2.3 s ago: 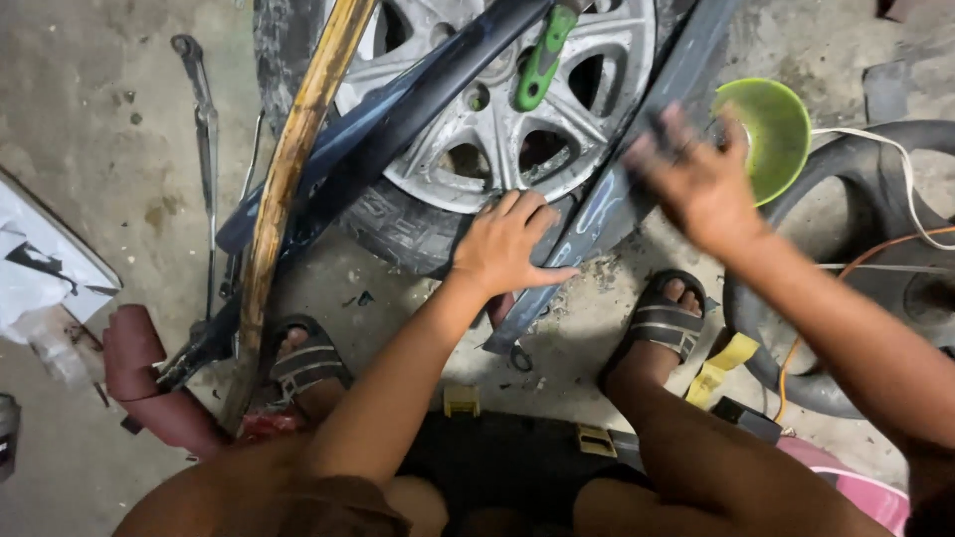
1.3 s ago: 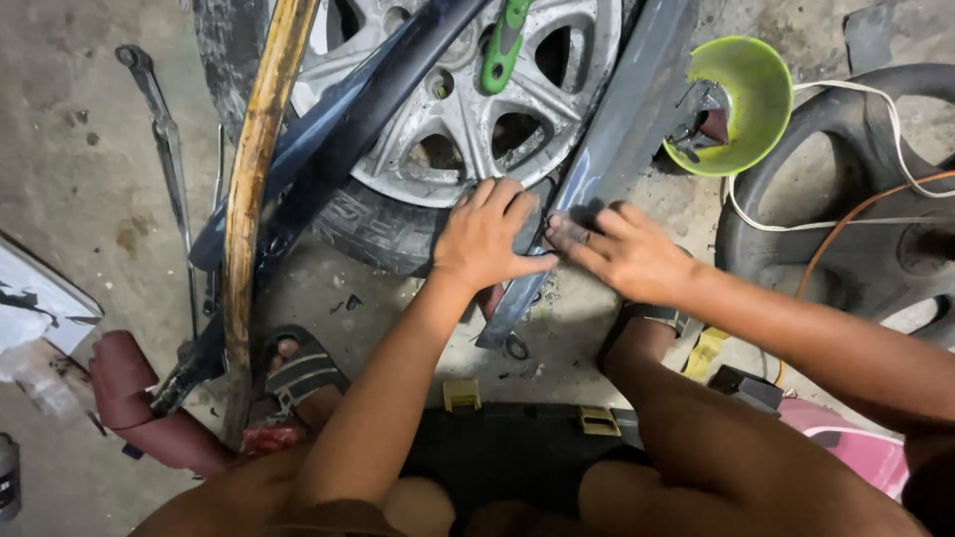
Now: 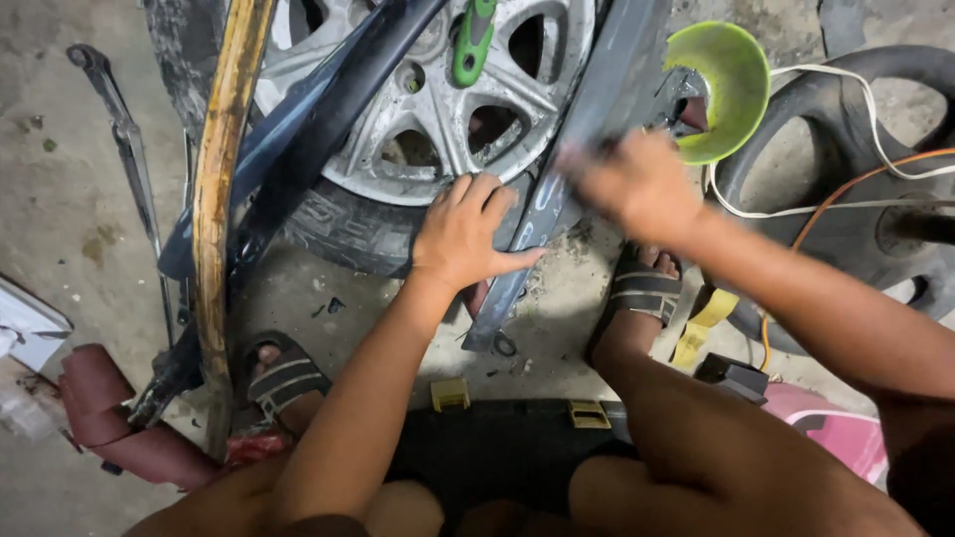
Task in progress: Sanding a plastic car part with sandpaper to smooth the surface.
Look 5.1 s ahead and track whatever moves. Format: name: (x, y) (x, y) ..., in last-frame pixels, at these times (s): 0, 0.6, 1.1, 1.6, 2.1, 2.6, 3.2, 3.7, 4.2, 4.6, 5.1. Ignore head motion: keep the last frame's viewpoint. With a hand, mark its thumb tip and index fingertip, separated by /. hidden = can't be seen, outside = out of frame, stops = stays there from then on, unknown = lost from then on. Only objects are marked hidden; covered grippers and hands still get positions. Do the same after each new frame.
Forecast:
folded piece of maroon sandpaper: (597, 155) (591, 160) (569, 181) (610, 117) (559, 201) (598, 123) (608, 123) (590, 152) (568, 200) (593, 148) (559, 207)
right hand: (585, 175)/(557, 157) (577, 183)/(558, 159) (554, 196)/(543, 178) (589, 145)/(574, 106) (552, 236)/(530, 210) (583, 145)/(564, 106) (590, 154)/(574, 104) (574, 182)/(556, 151) (549, 237)/(540, 210) (595, 165)/(568, 152) (544, 243)/(532, 228)

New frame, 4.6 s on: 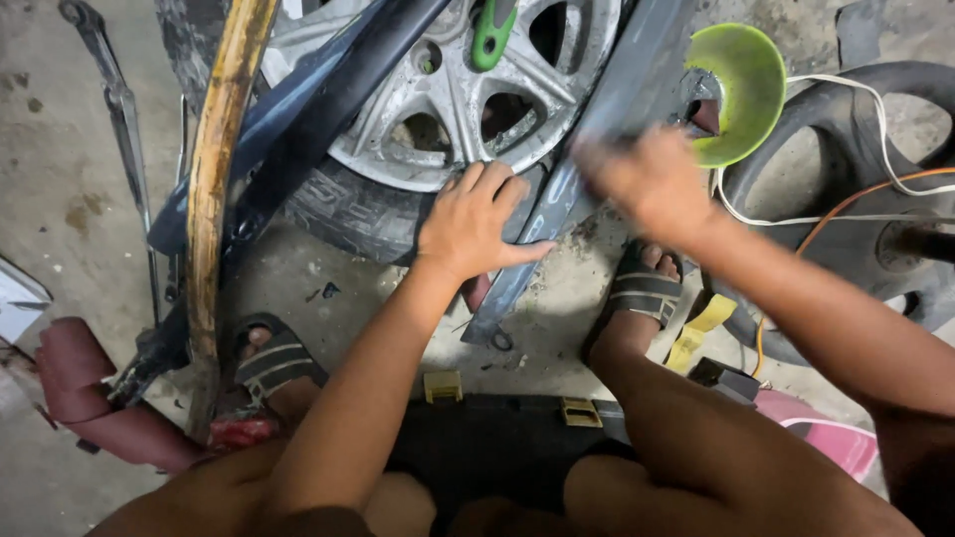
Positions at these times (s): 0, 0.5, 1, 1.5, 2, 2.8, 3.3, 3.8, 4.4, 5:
folded piece of maroon sandpaper: (609, 149) (570, 208) (629, 125) (605, 148) (573, 193) (626, 127) (623, 128) (577, 201) (582, 180) (578, 196)
right hand: (609, 167)/(583, 153) (553, 244)/(541, 228) (601, 151)/(588, 119) (601, 170)/(575, 149) (563, 216)/(545, 203) (610, 159)/(591, 117) (605, 163)/(584, 127) (571, 228)/(548, 210) (571, 201)/(562, 184) (581, 200)/(566, 187)

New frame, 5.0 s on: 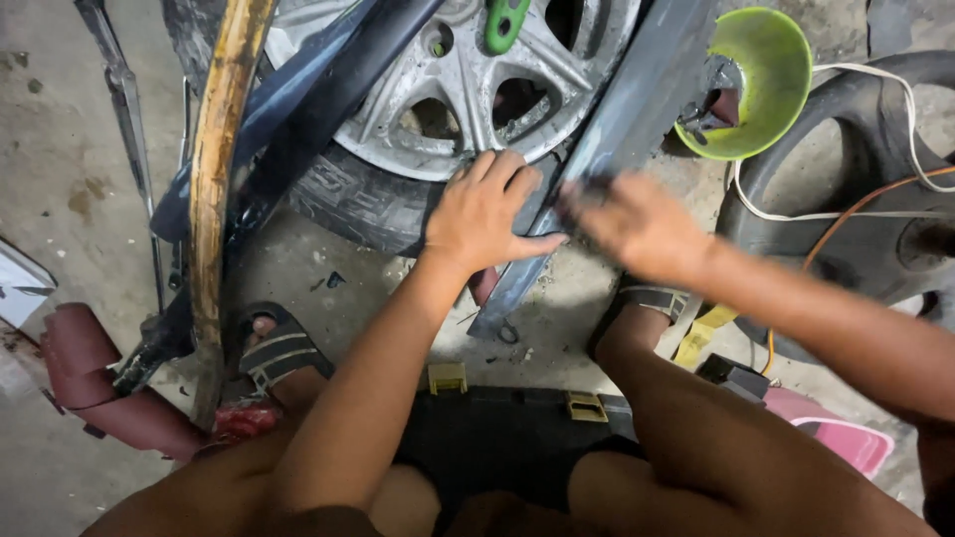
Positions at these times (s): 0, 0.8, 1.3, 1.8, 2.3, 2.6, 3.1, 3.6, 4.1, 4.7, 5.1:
folded piece of maroon sandpaper: (591, 189) (583, 209) (614, 153) (629, 153) (638, 143) (629, 150) (621, 168) (626, 164) (635, 140) (606, 171) (612, 165)
right hand: (594, 193)/(579, 179) (566, 241)/(556, 223) (592, 185)/(586, 158) (633, 167)/(617, 157) (655, 122)/(633, 120) (646, 128)/(620, 132) (615, 167)/(619, 159) (613, 168)/(627, 159) (641, 144)/(629, 127) (582, 207)/(576, 179) (586, 201)/(569, 173)

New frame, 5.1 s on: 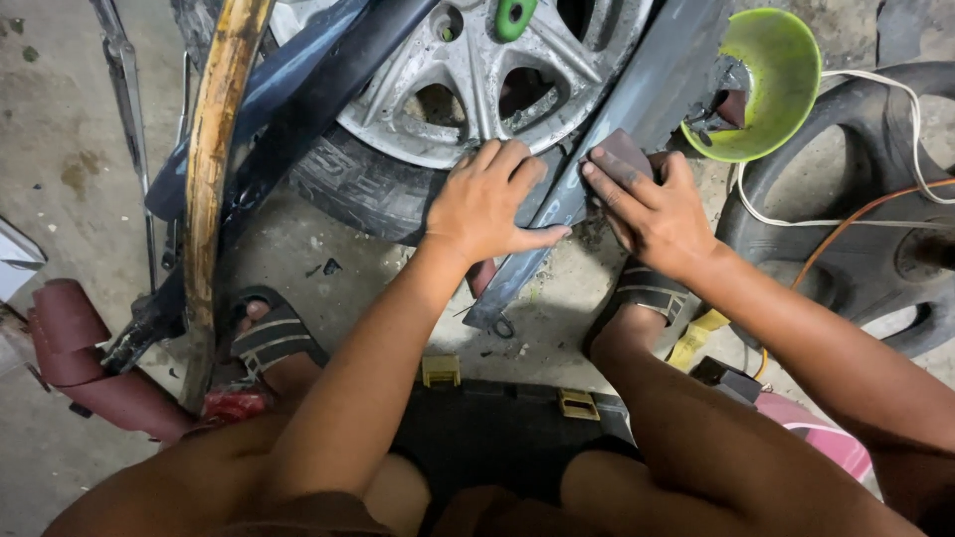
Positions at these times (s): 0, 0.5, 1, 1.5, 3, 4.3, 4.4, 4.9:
folded piece of maroon sandpaper: (621, 160) (629, 148) (610, 158) (594, 184) (601, 180) (616, 163) (615, 165) (606, 164)
right hand: (593, 196)/(577, 166) (619, 195)/(595, 154) (615, 198)/(581, 172) (598, 229)/(568, 201) (595, 226)/(572, 194) (617, 208)/(587, 163) (612, 210)/(583, 166) (602, 231)/(574, 181)

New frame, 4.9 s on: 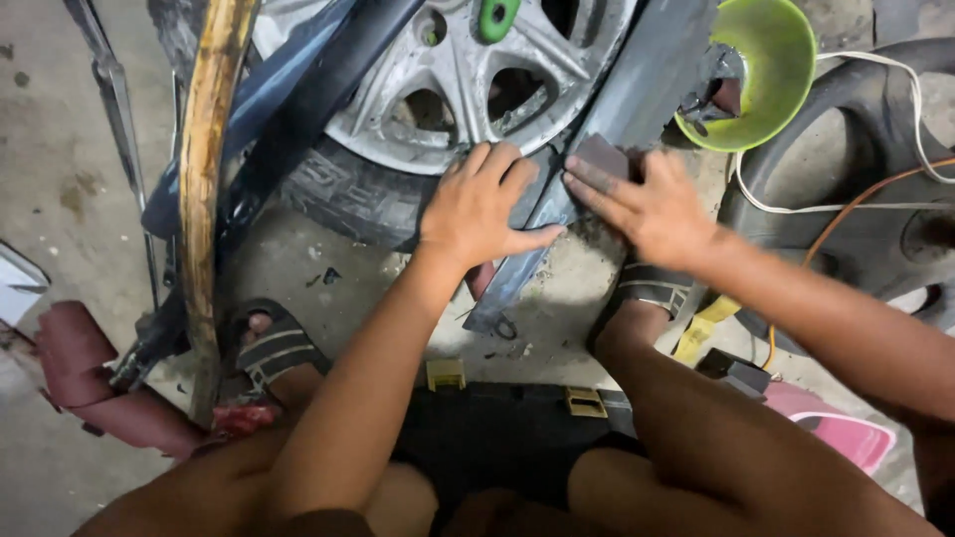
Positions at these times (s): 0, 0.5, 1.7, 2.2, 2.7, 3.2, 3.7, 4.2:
folded piece of maroon sandpaper: (600, 161) (613, 130) (664, 71) (646, 94) (628, 116) (605, 144) (586, 162) (634, 103)
right hand: (598, 229)/(568, 179) (615, 177)/(584, 128) (653, 113)/(621, 77) (649, 128)/(612, 90) (634, 136)/(588, 110) (609, 186)/(574, 157) (593, 218)/(560, 177) (617, 132)/(604, 88)

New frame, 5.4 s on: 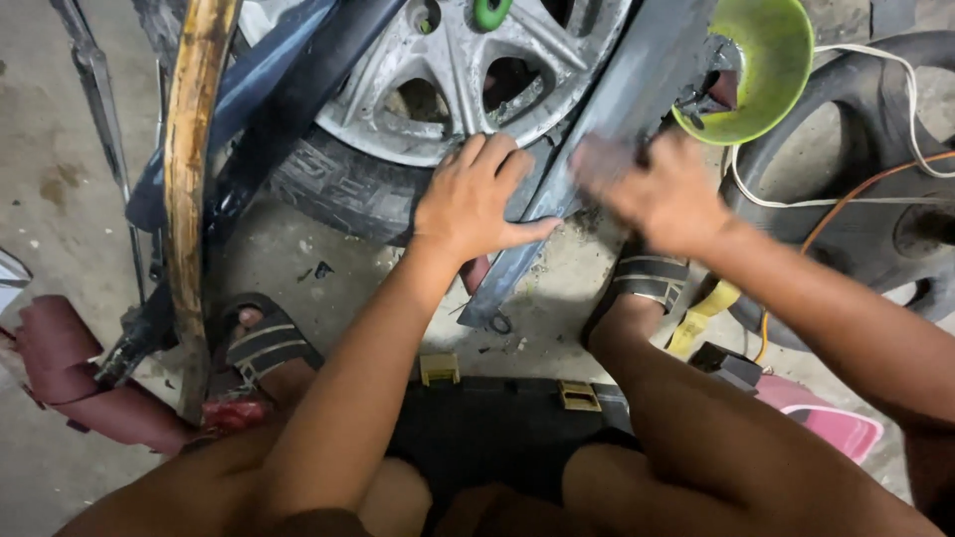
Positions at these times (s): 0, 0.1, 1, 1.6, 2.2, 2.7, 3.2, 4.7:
folded piece of maroon sandpaper: (601, 160) (672, 78) (616, 116) (598, 156) (595, 169) (604, 163) (610, 161) (655, 116)
right hand: (615, 196)/(588, 171) (642, 126)/(619, 92) (606, 160)/(584, 113) (599, 200)/(565, 170) (612, 225)/(564, 191) (594, 201)/(571, 174) (588, 141)/(608, 202) (646, 144)/(618, 119)

